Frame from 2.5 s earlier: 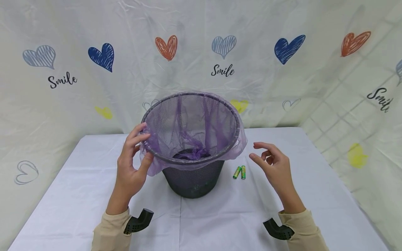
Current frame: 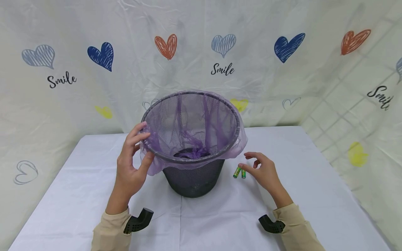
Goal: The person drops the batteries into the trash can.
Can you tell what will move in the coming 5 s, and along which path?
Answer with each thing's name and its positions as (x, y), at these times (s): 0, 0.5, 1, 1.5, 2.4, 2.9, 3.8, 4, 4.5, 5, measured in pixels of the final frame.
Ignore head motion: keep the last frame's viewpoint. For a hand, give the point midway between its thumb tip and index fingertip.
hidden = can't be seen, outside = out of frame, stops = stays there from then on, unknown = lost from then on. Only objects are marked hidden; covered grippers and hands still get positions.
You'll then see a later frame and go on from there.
right hand: (248, 160) (245, 165) (244, 169) (243, 170) (246, 171) (248, 172) (245, 171) (245, 171) (249, 173) (249, 172)

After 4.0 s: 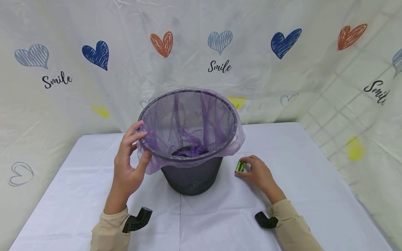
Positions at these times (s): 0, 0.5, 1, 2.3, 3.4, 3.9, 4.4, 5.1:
green and yellow battery: (242, 167) (242, 168) (242, 167) (244, 160) (244, 153) (244, 150) (246, 146) (249, 140)
right hand: (243, 168) (247, 170) (247, 169) (250, 160) (251, 155) (251, 152) (253, 148) (256, 142)

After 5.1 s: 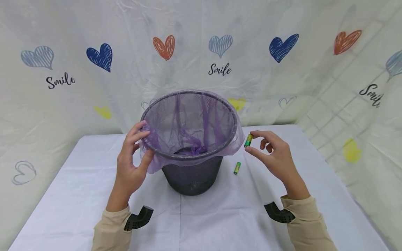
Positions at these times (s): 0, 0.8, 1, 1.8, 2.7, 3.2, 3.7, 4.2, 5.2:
green and yellow battery: (248, 140) (248, 134) (248, 133) (245, 126) (232, 121) (226, 122) (223, 122) hidden hidden
right hand: (255, 143) (254, 138) (254, 136) (252, 128) (238, 123) (233, 123) (229, 123) (231, 124) (243, 126)

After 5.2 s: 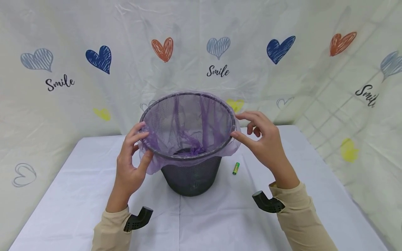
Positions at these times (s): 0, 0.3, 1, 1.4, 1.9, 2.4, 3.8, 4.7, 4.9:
right hand: (241, 126) (244, 128) (249, 133) (251, 138) (250, 143) (249, 146) (247, 153) (245, 160) (244, 162)

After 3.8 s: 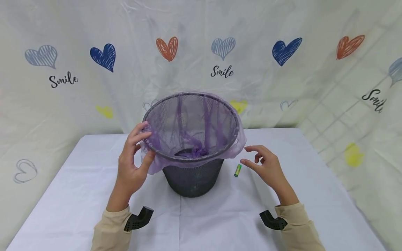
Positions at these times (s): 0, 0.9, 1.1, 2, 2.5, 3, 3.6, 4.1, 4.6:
green and yellow battery: (237, 170) (237, 170) (237, 170) (237, 170) (237, 171) (237, 168) (240, 162) (251, 151) (257, 150)
right hand: (250, 155) (247, 163) (247, 164) (244, 170) (244, 172) (244, 169) (246, 162) (258, 152) (264, 150)

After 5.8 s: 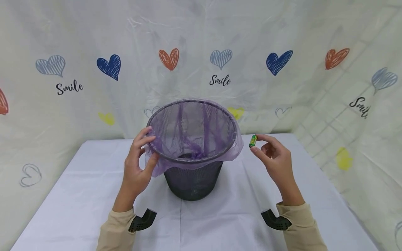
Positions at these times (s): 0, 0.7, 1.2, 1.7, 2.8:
green and yellow battery: (252, 141) (248, 132) (240, 128) (236, 125) (224, 123)
right hand: (260, 143) (255, 134) (248, 130) (243, 128) (232, 125)

